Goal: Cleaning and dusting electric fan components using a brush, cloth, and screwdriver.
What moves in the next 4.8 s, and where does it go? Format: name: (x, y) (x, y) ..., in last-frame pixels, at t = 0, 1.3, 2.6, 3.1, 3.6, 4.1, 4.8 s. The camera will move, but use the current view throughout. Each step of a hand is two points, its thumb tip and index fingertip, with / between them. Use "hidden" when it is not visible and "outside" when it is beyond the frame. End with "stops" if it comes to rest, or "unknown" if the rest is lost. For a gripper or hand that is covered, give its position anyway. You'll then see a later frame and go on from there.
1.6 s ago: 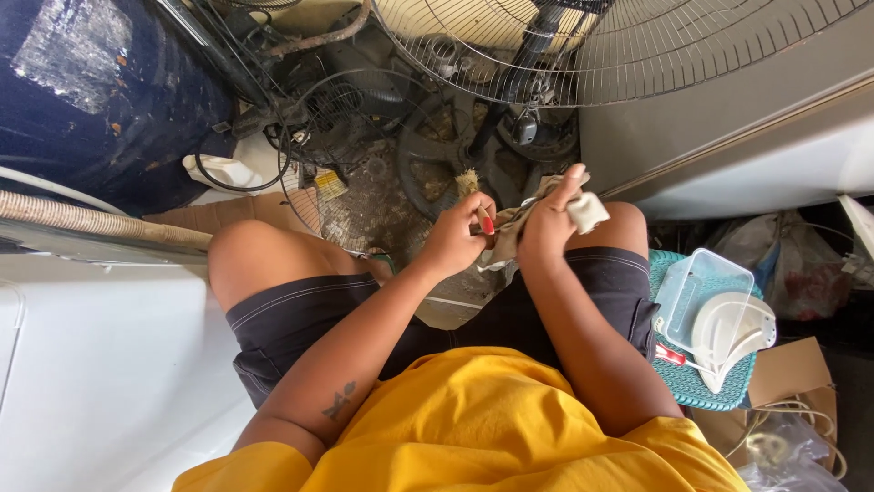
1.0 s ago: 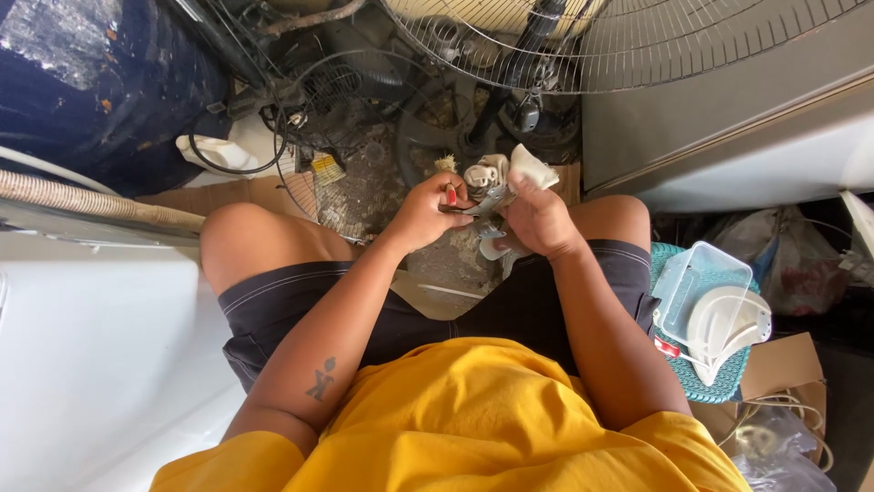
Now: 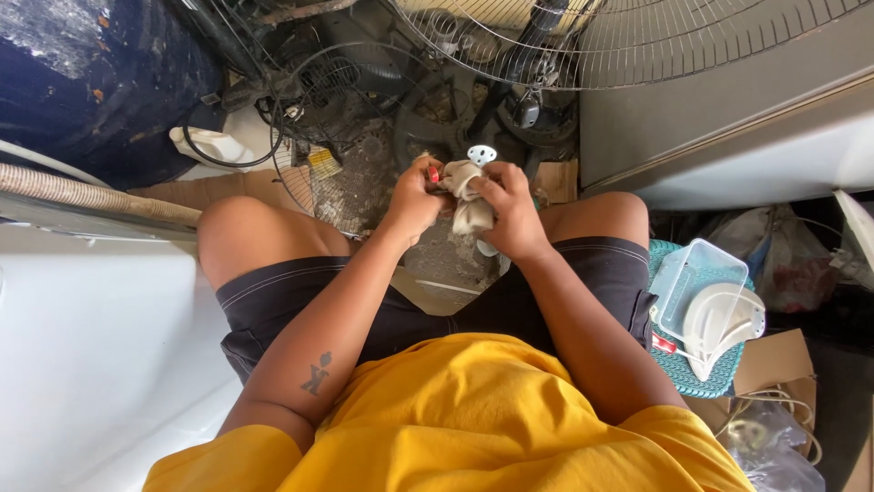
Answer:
three-armed metal fan blade hub: (468, 171) (476, 187) (437, 149) (446, 161) (447, 151) (461, 153) (457, 179)
paintbrush with red-tipped handle: (433, 172) (455, 164) (467, 176) (494, 152) (501, 176) (467, 205) (480, 188)
dirty off-white cloth: (468, 197) (509, 201) (507, 195) (523, 179) (527, 215) (495, 233) (506, 212)
left hand: (463, 196)/(442, 181) (456, 196)/(469, 182) (423, 155)/(422, 135) (434, 159)/(429, 139) (443, 162)/(448, 139) (436, 166)/(448, 158) (442, 187)/(449, 181)
right hand: (479, 208)/(478, 182) (490, 210)/(487, 187) (477, 196)/(486, 205) (490, 191)/(506, 176) (499, 188)/(513, 176) (497, 200)/(491, 192) (502, 210)/(504, 186)

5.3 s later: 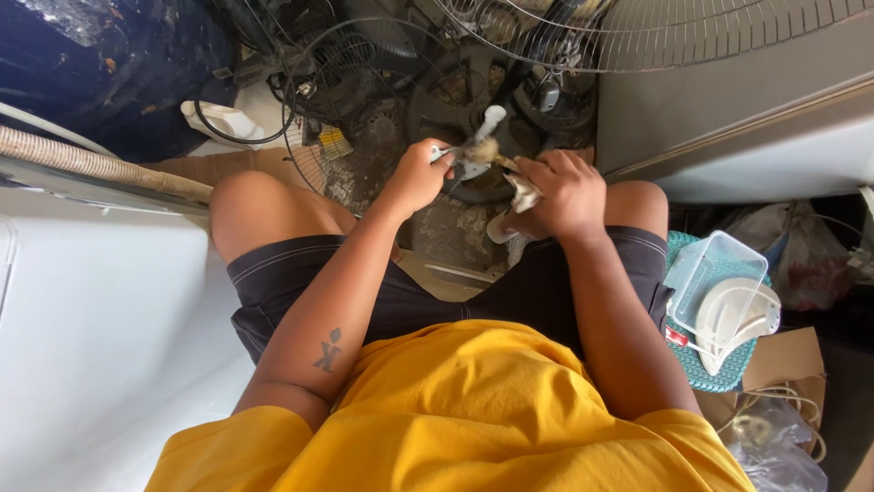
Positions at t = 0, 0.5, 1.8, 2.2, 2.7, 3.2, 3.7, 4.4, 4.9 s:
three-armed metal fan blade hub: (467, 150) (470, 161) (471, 122) (455, 110) (467, 119) (456, 111) (458, 113) (463, 117) (462, 121)
paintbrush with red-tipped handle: (498, 159) (510, 140) (466, 150) (502, 133) (501, 134) (478, 175) (464, 184) (478, 161) (501, 141)
dirty off-white cloth: (524, 195) (527, 172) (480, 195) (518, 170) (533, 164) (498, 189) (492, 197) (511, 181) (531, 171)
left hand: (449, 158)/(451, 157) (451, 166)/(453, 163) (429, 123)/(445, 124) (411, 118)/(430, 126) (417, 115)/(435, 127) (408, 112)/(426, 122) (412, 115)/(428, 124) (436, 127)/(438, 139) (425, 133)/(430, 146)
right hand: (515, 185)/(522, 159) (527, 177)/(533, 148) (488, 189)/(484, 157) (510, 164)/(516, 146) (510, 160)/(518, 152) (495, 194)/(505, 178) (488, 202)/(491, 187) (495, 188)/(498, 181) (499, 170)/(513, 163)

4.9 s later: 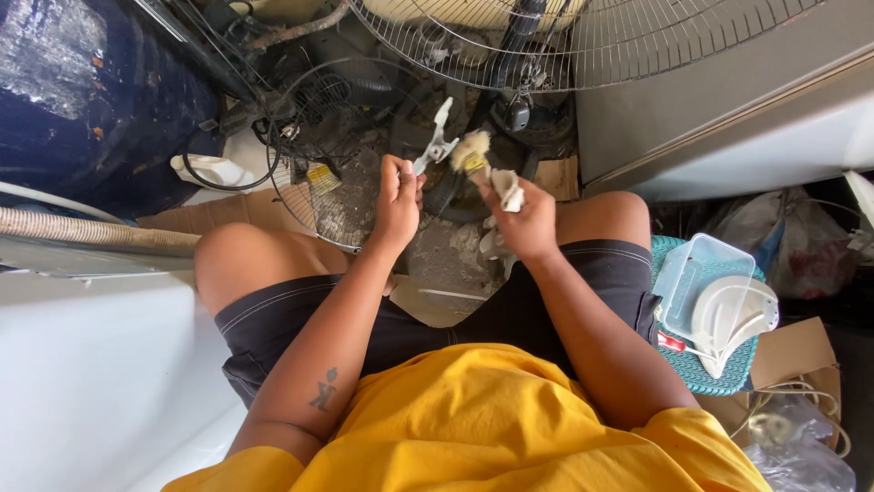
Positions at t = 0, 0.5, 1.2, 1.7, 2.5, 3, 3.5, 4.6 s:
three-armed metal fan blade hub: (437, 149) (437, 151) (447, 163) (437, 157) (430, 173) (431, 169) (434, 180) (437, 179)
paintbrush with red-tipped handle: (477, 165) (451, 185) (442, 189) (460, 172) (432, 202) (434, 195) (451, 179) (460, 180)
dirty off-white cloth: (508, 191) (484, 209) (474, 207) (484, 201) (462, 218) (463, 216) (483, 204) (482, 208)
right hand: (477, 193)/(490, 185) (465, 204)/(472, 196) (457, 207)/(464, 194) (464, 208)/(471, 188) (446, 220)/(451, 203) (444, 219)/(454, 201) (449, 213)/(460, 197) (473, 204)/(482, 188)

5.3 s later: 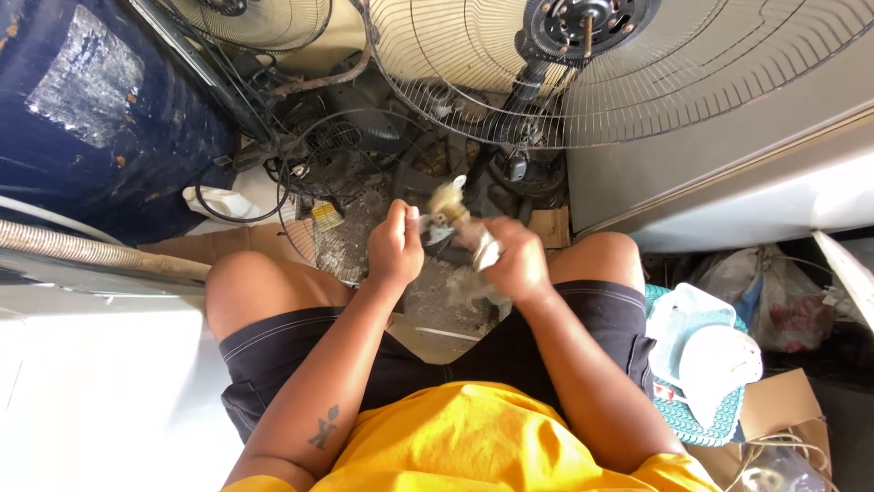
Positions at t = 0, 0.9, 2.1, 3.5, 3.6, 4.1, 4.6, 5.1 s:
paintbrush with red-tipped handle: (457, 216) (494, 196) (515, 180) (475, 213) (482, 201) (513, 170) (469, 207) (486, 190)
dirty off-white cloth: (482, 251) (514, 226) (531, 228) (508, 244) (508, 233) (533, 204) (506, 241) (517, 216)
right hand: (472, 252)/(472, 229) (497, 231)/(505, 217) (520, 218)/(529, 207) (494, 229)/(505, 216) (496, 226)/(510, 215) (517, 207)/(529, 198) (498, 221)/(504, 210) (504, 211)/(515, 201)

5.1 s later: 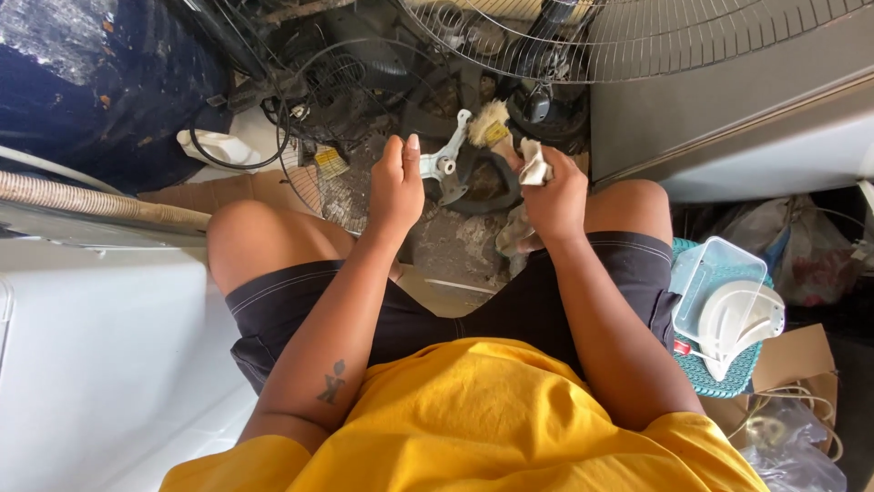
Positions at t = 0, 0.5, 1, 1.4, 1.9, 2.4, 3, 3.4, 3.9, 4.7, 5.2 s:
paintbrush with red-tipped handle: (498, 137) (496, 131) (485, 148) (471, 140) (500, 123) (491, 126) (486, 125) (496, 129) (477, 150) (477, 181) (483, 154)
dirty off-white cloth: (533, 165) (525, 170) (509, 170) (503, 165) (535, 161) (519, 153) (516, 159) (525, 151) (514, 160) (515, 176) (525, 161)
left hand: (413, 142)/(412, 163) (398, 138)/(400, 159) (411, 138)/(408, 160) (407, 134)/(406, 155) (403, 132)/(404, 152) (410, 132)/(409, 153) (420, 137)/(410, 155) (435, 149)/(420, 160) (429, 140)/(417, 148) stops
right hand: (518, 160)/(531, 149) (511, 167)/(516, 146) (495, 171)/(507, 160) (487, 163)/(499, 155) (514, 151)/(529, 141) (512, 155)/(524, 144) (513, 163)/(516, 140) (517, 158)/(519, 156) (496, 174)/(495, 172) (503, 199)/(505, 191) (505, 182)/(509, 188)

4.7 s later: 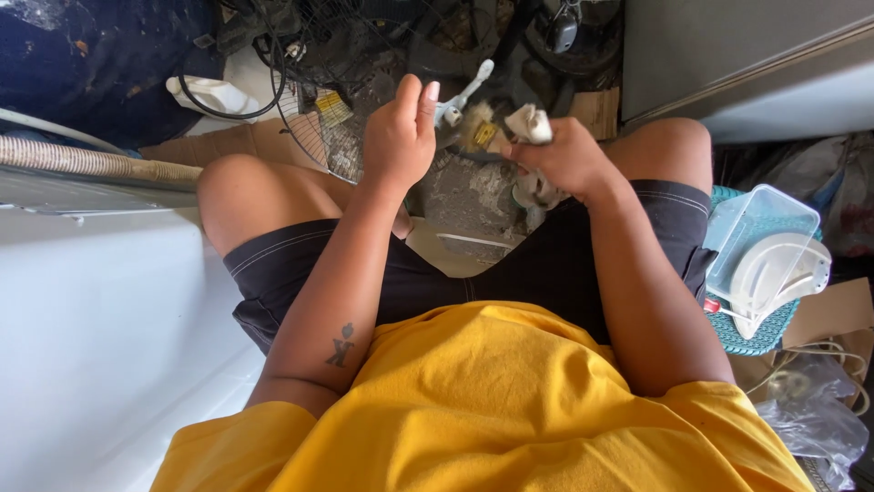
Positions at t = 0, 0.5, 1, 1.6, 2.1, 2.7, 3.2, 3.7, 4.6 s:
three-armed metal fan blade hub: (452, 111) (447, 112) (445, 114) (456, 126) (444, 108) (437, 90) (419, 72) (453, 84) (420, 86)
paintbrush with red-tipped handle: (488, 135) (494, 105) (511, 91) (557, 61) (524, 90) (459, 132) (462, 112) (459, 114) (499, 82)
dirty off-white cloth: (530, 128) (541, 111) (553, 107) (586, 101) (564, 108) (502, 140) (500, 124) (487, 139) (529, 117)
left hand: (432, 93)/(419, 102) (432, 93)/(420, 111) (429, 94)/(420, 115) (430, 100)/(422, 119) (413, 90)/(413, 112) (389, 82)/(396, 101) (364, 71)/(378, 91) (433, 90)/(430, 101) (394, 79)/(393, 93)
right hand: (516, 155)/(518, 146) (518, 135)/(523, 142) (531, 127)/(531, 137) (556, 97)/(554, 105) (537, 120)/(539, 130) (478, 152)/(483, 161) (482, 134)/(486, 140) (476, 145)/(486, 125) (505, 126)/(513, 115)

